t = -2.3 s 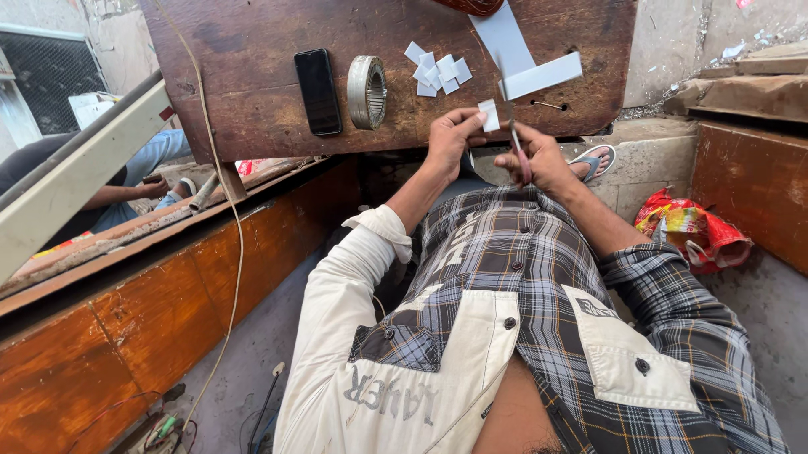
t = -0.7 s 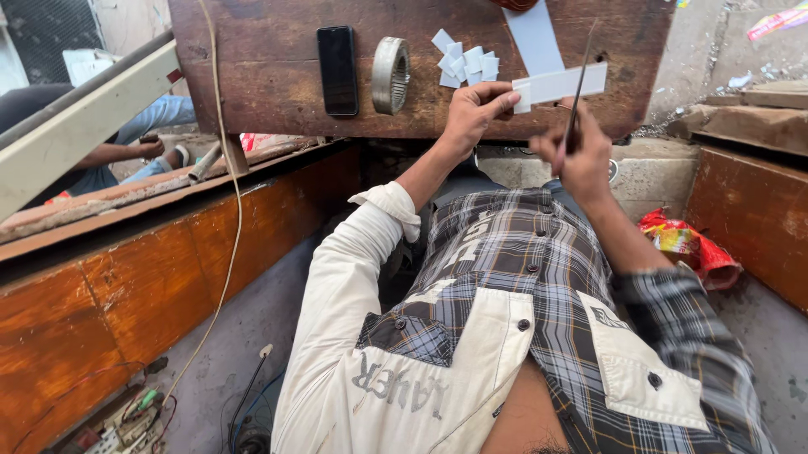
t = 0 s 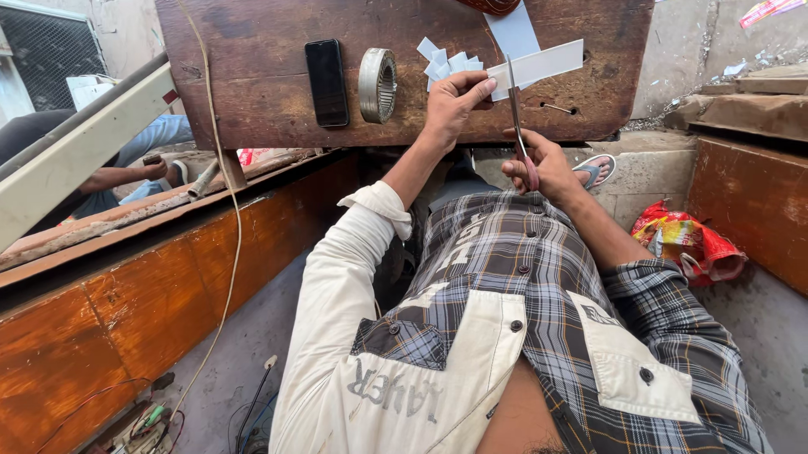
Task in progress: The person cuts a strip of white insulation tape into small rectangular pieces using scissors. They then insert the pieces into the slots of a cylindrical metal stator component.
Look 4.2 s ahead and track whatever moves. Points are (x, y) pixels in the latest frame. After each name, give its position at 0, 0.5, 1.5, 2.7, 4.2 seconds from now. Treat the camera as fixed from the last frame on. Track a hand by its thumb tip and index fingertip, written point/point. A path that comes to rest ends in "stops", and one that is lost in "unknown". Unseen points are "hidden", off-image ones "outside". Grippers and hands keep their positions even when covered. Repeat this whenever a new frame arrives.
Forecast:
large scissors with reddish handles: (519, 134) (517, 135) (574, 108) (552, 163) (543, 116)
white insulation strip: (535, 67) (532, 66) (548, 83) (530, 62) (546, 77)
small white insulation piece: (499, 86) (498, 87) (537, 126) (502, 81) (511, 134)
left hand: (490, 85)/(493, 78) (488, 85)/(491, 79) (506, 92)/(491, 70) (496, 78)/(500, 71) (506, 130)/(506, 128)
right hand: (503, 168)/(505, 135) (502, 167)/(504, 132) (540, 133)/(560, 101) (530, 184)/(539, 143) (516, 144)/(526, 108)

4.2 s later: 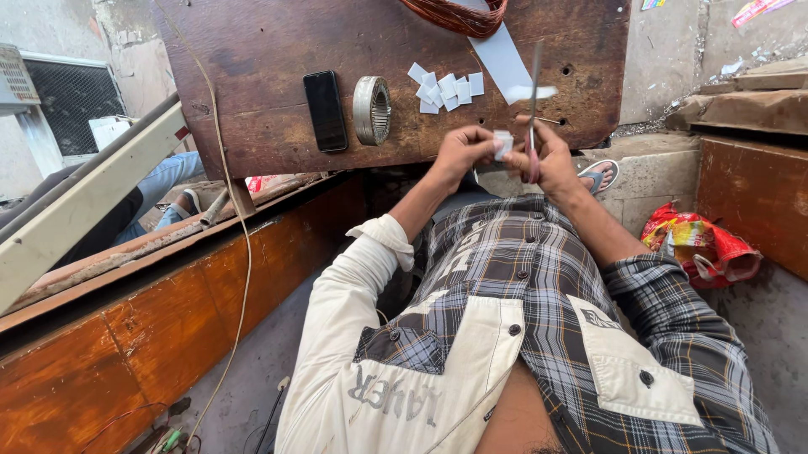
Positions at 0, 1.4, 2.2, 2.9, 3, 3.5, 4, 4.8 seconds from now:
large scissors with reddish handles: (532, 129) (609, 122) (620, 138) (615, 136) (611, 129) (569, 118) (543, 110) (527, 149)
white insulation strip: (530, 92) (548, 103) (550, 103) (526, 110) (526, 108) (541, 123) (522, 115) (509, 81)
small white insulation piece: (502, 148) (567, 145) (580, 154) (576, 152) (572, 148) (539, 139) (518, 134) (495, 99)
small white insulation piece: (501, 137) (477, 96) (477, 96) (477, 96) (477, 96) (477, 96) (477, 96) hidden
left hand: (498, 144)/(498, 142) (541, 99)/(550, 71) (534, 99)/(547, 76) (517, 138)/(504, 117) (514, 128)/(499, 108) (519, 130)/(523, 122) (505, 128)/(509, 119) (487, 95)/(490, 87)
right hand: (507, 158)/(514, 122) (568, 150)/(593, 117) (581, 159)/(608, 127) (578, 157)/(603, 125) (572, 156)/(596, 123) (541, 142)/(561, 100) (517, 138)/(528, 90) (515, 185)/(515, 147)

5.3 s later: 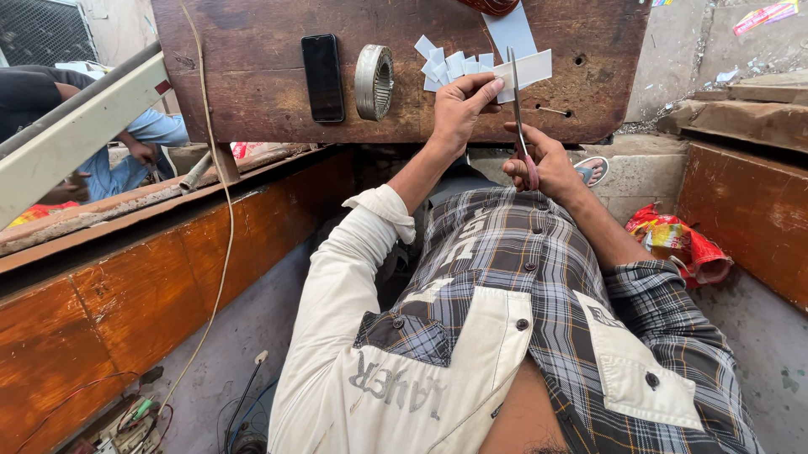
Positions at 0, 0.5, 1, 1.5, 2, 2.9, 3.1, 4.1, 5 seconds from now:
large scissors with reddish handles: (520, 131) (520, 137) (524, 134) (571, 106) (586, 108) (550, 140) (535, 140) (523, 139) (571, 114)
white insulation strip: (523, 71) (520, 74) (526, 87) (538, 82) (546, 96) (524, 74) (528, 75) (517, 75) (525, 90)
small white insulation piece: (504, 88) (502, 91) (510, 104) (536, 120) (550, 124) (514, 90) (519, 89) (507, 90) (537, 129)
left hand: (496, 84)/(499, 78) (496, 87)/(498, 83) (501, 96)/(505, 94) (492, 100)/(481, 89) (539, 99)/(531, 90) (505, 87)/(509, 78) (509, 83)/(513, 75) (499, 85)/(502, 81) (494, 106)/(485, 96)
right hand: (503, 167)/(505, 128) (505, 172)/(508, 131) (511, 168)/(511, 126) (537, 130)/(556, 95) (550, 134)/(575, 96) (526, 170)/(537, 125) (519, 175)/(524, 131) (509, 176)/(513, 131) (541, 132)/(562, 100)

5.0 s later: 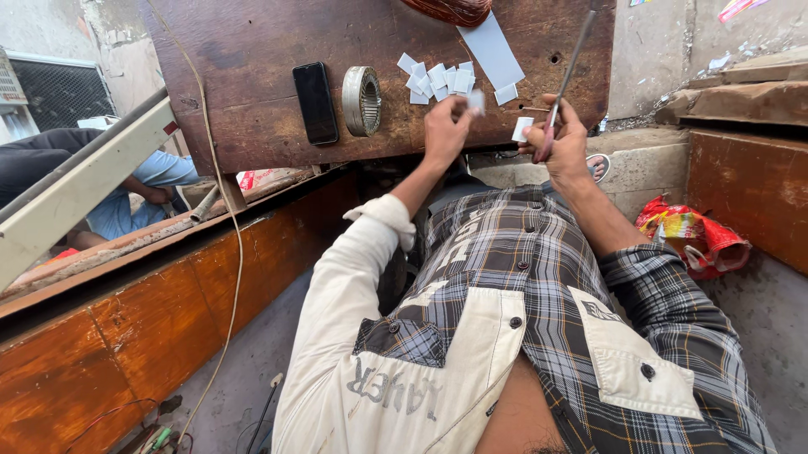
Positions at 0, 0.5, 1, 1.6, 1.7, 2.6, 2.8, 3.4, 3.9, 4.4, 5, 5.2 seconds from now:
large scissors with reddish handles: (554, 111) (575, 118) (559, 115) (540, 134) (546, 142) (644, 339) (649, 366) (675, 375) (680, 362) (643, 387) outside outside
white insulation strip: (506, 93) (502, 129) (500, 106) (504, 134) (498, 133) (596, 296) (628, 319) (670, 323) (655, 337) (617, 361) outside outside
small white insulation piece: (523, 129) (539, 141) (525, 138) (504, 149) (506, 152) (602, 322) (616, 345) (647, 347) (637, 334) hidden hidden hidden
left hand: (479, 112)/(470, 103) (499, 152)/(495, 124) (497, 113)/(501, 102) (494, 138)/(502, 130) (493, 138)/(495, 131) (590, 284)/(595, 274) (618, 302)/(622, 300) (654, 313)/(654, 310) (637, 319)/(644, 316) (620, 340)/(622, 337) (593, 440)/(595, 438) outside
right hand: (526, 131)/(543, 98) (543, 145)/(562, 113) (528, 143)/(549, 100) (508, 154)/(541, 112) (508, 156)/(545, 118) (605, 334)/(647, 320) (616, 354)/(658, 348) (640, 352)/(691, 360) (639, 341)/(690, 349) (619, 366)/(651, 376) outside outside

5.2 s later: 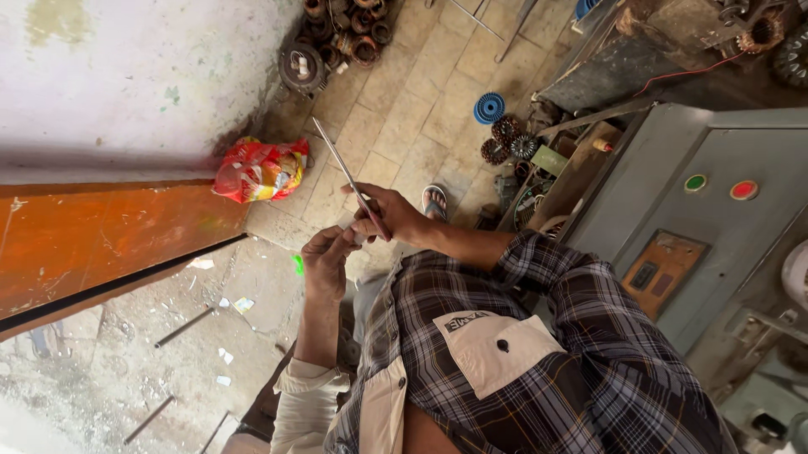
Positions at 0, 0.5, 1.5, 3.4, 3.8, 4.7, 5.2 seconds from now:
large scissors with reddish handles: (357, 193) (404, 193) (350, 225) (392, 230) (305, 302) (265, 430) (265, 430)
white insulation strip: (353, 235) (329, 195) (283, 210) hidden (277, 405) outside outside
left hand: (346, 233)/(346, 229) (322, 204)/(326, 201) (275, 219)/(278, 210) (310, 314)/(315, 310) (278, 408)/(282, 405) outside outside
right hand: (355, 229)/(343, 190) (397, 193)/(382, 186) (343, 280)/(319, 228) (358, 227)/(367, 240) (329, 331)/(307, 323) (282, 450)/outside outside

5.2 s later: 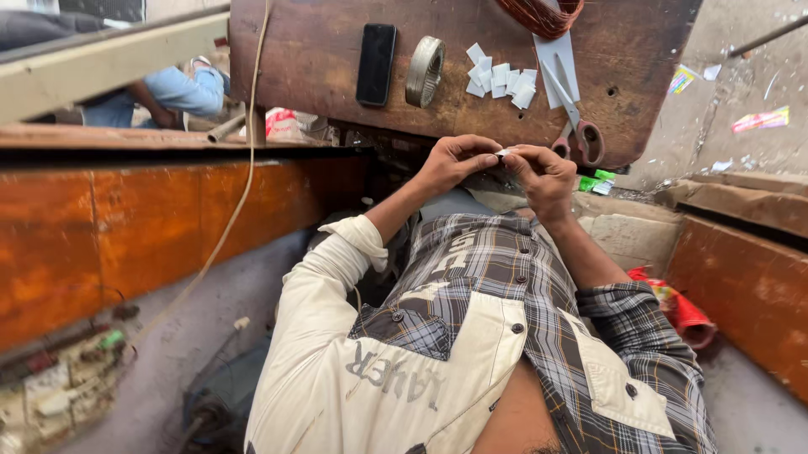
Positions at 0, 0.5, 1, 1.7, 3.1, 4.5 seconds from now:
cylindrical metal stator: (425, 72) (425, 72) (409, 65) (409, 63) (435, 73) (422, 76)
white insulation strip: (505, 153) (468, 115) (427, 91) (422, 92) hidden hidden
small white insulation piece: (523, 96) (523, 96) (523, 96) (523, 96) (532, 107) (441, 93)
left hand: (491, 161)/(496, 150) (450, 109)/(437, 76) (402, 57)/(409, 35) (405, 64)/(410, 38) (438, 82)/(429, 64) (412, 59)/(434, 64)
right hand: (508, 162)/(509, 153) (471, 124)/(475, 124) (427, 97)/(432, 97) (420, 92)/(427, 89) (532, 106)/(544, 95) (442, 100)/(447, 94)

